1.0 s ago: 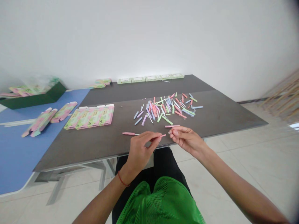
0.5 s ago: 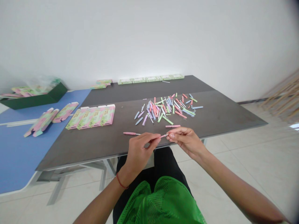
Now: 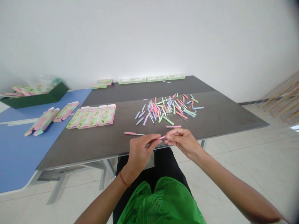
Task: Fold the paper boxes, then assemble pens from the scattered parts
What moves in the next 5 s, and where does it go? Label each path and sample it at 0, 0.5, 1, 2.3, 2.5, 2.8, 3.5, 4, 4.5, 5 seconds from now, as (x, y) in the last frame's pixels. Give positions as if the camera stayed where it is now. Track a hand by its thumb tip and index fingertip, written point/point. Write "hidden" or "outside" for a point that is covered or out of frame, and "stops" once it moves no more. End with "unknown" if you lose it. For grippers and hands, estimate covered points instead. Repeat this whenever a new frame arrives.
pink pen barrel with clip: (174, 127) (174, 127) (174, 127) (173, 127) (173, 127) (172, 125) (170, 129) (167, 132) (165, 132) (164, 133)
left hand: (161, 141)/(161, 138) (160, 141)/(161, 139) (160, 141)/(161, 140) (157, 142)/(159, 142) (156, 142)/(158, 141) (156, 141)/(158, 141) (162, 143)/(164, 142) (162, 140)/(164, 140) (162, 139)/(162, 131) (158, 138)/(161, 135)
right hand: (166, 137)/(166, 135) (164, 138)/(165, 138) (163, 142)/(165, 138) (177, 129)/(175, 127) (176, 128)/(174, 128) (175, 125)/(174, 127) (170, 128)/(171, 127) (166, 131)/(168, 130) (164, 133)/(167, 132) (165, 134)/(164, 130)

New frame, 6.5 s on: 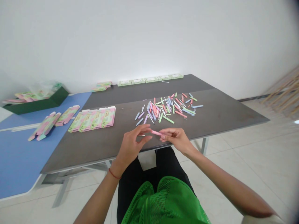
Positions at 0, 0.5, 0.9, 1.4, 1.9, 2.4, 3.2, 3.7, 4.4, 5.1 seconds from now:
pink pen barrel with clip: (158, 133) (158, 133) (157, 132) (154, 134) (154, 134) (152, 136) stops
pink pen tip section with refill: (135, 134) (137, 133) (139, 131) (142, 133) (142, 135) (140, 136) (140, 138) (139, 139) (141, 139) (136, 138)
left hand: (149, 136)/(150, 128) (136, 134)/(136, 134) (136, 134)/(139, 132) (142, 136)/(144, 133) (143, 137)/(145, 135) (143, 138)/(145, 136) (143, 138)/(144, 137) (139, 136)/(140, 139) (141, 138)/(141, 138) (143, 140)/(140, 136)
right hand: (161, 136)/(160, 132) (161, 136)/(160, 133) (160, 136)/(159, 133) (158, 136)/(157, 134) (157, 135)/(156, 133) (155, 134)/(157, 137) (152, 132)/(155, 141) (154, 133)/(157, 142) stops

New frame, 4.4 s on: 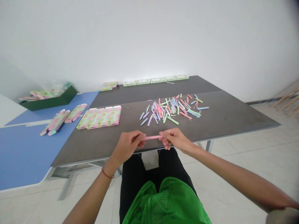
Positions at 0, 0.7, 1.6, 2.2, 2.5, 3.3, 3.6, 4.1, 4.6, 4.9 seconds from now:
pink pen barrel with clip: (158, 137) (157, 136) (157, 137) (157, 138) (159, 141) (156, 138) (157, 139) (155, 141) (159, 142) (157, 144)
pink pen tip section with refill: (146, 138) (141, 137) (146, 138) (145, 138) (144, 140) (143, 139) (144, 140) (144, 142) (145, 143) (148, 145)
left hand: (146, 137)/(146, 137) (148, 139)/(145, 135) (147, 138)/(148, 137) (145, 138)/(146, 140) (145, 141)/(146, 139) (145, 141)/(145, 139) (145, 141)/(146, 139) (144, 145)/(147, 144) (147, 145)/(148, 147) (144, 148)/(150, 144)
right hand: (159, 132)/(161, 141) (158, 132)/(163, 142) (158, 132)/(162, 142) (158, 133)/(160, 142) (156, 135)/(162, 145) (157, 141)/(155, 138) (156, 141)/(157, 144) (155, 140)/(158, 147) (157, 144)/(158, 149) (156, 143)/(161, 148)

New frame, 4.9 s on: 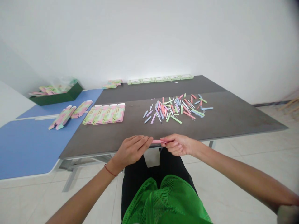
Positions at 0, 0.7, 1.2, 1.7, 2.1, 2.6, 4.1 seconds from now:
pink pen tip section with refill: (151, 142) (149, 141) (148, 139) (149, 143) (142, 138) (144, 139) (145, 144)
left hand: (147, 144)/(154, 141) (145, 144)/(151, 141) (147, 143)/(151, 138) (144, 146)/(152, 141) (145, 140)/(147, 141) (146, 140)/(147, 145) (146, 144)/(146, 146)
right hand: (159, 140)/(164, 145) (158, 143)/(163, 149) (158, 143)/(156, 139) (156, 143)/(163, 147) (158, 139)/(162, 146) (160, 142)/(156, 137) (157, 141)/(160, 150)

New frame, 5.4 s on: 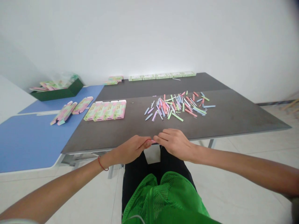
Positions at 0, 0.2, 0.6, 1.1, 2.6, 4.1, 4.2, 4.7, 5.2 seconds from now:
pink pen barrel with clip: (156, 141) (160, 139) (160, 140) (157, 141) (155, 139) (166, 138) (166, 137) (167, 131) (170, 133)
pink pen tip section with refill: (149, 141) (149, 141) (150, 141) (150, 141) (148, 139) (145, 138) (145, 138) (148, 139) (155, 143)
left hand: (154, 143)/(147, 150) (152, 141)/(146, 146) (151, 143)/(144, 145) (147, 143)/(142, 145) (148, 141)/(141, 144) (145, 141)/(144, 140) (144, 141)/(143, 140) (148, 143)/(149, 140) (156, 147)/(156, 147)
right hand: (158, 142)/(156, 143) (158, 140)/(155, 137) (156, 140)/(157, 145) (155, 141)/(161, 149) (154, 141)/(157, 146) (163, 141)/(159, 137) (165, 139)/(162, 135) (176, 122)/(167, 131) (183, 115)/(175, 133)

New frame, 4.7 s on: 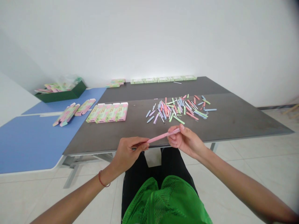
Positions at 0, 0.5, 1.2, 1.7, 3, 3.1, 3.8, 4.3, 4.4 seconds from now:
pink pen tip section with refill: (150, 141) (157, 145) (160, 151) (158, 147) (153, 138) stops
left hand: (150, 145)/(151, 143) (158, 149)/(158, 149) (162, 157)/(163, 157) (160, 150)/(160, 154) (153, 141)/(148, 143) (153, 140)/(147, 143) (152, 140)/(146, 143) (153, 141)/(149, 143) (153, 141)/(150, 143)
right hand: (179, 125)/(169, 133) (185, 118)/(177, 136) (180, 117)/(177, 140) (174, 123)/(173, 136) (159, 143)/(157, 133) (159, 138)/(158, 135) (160, 138)/(159, 133) (161, 138)/(160, 136) (160, 138)/(160, 136)

